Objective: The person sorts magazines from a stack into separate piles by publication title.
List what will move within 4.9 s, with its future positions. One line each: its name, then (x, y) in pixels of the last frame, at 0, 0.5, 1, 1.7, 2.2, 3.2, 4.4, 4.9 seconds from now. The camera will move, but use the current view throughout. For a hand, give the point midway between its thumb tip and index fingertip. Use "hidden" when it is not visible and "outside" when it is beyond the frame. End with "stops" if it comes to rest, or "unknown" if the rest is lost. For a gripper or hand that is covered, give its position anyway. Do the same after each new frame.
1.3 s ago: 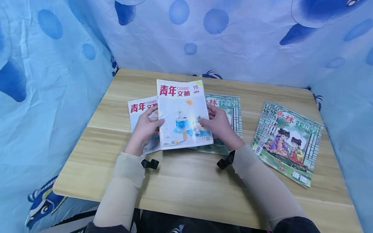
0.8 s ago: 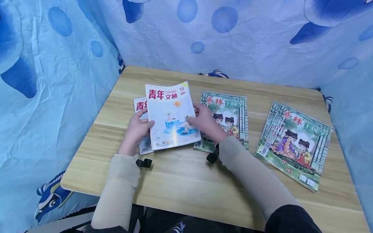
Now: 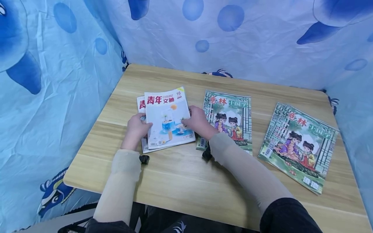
green magazine with two cartoon girls: (226, 122) (226, 122) (226, 122) (226, 122) (226, 122) (227, 124) (245, 117) (282, 127)
left hand: (143, 118) (143, 121) (155, 108) (188, 105) (198, 109) (204, 113) (221, 110) (253, 114)
right hand: (181, 115) (183, 115) (194, 108) (234, 109) (249, 115) (248, 123) (263, 125) (298, 136)

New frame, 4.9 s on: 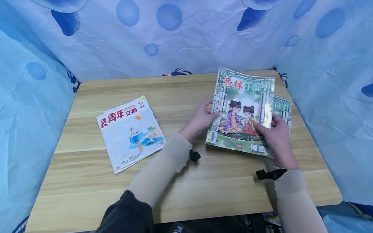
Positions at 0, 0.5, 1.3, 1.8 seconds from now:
green magazine with two cartoon girls: (242, 112) (265, 117) (270, 125) (270, 126)
left hand: (215, 106) (238, 107) (240, 118) (240, 122)
right hand: (258, 117) (280, 123) (288, 132) (289, 132)

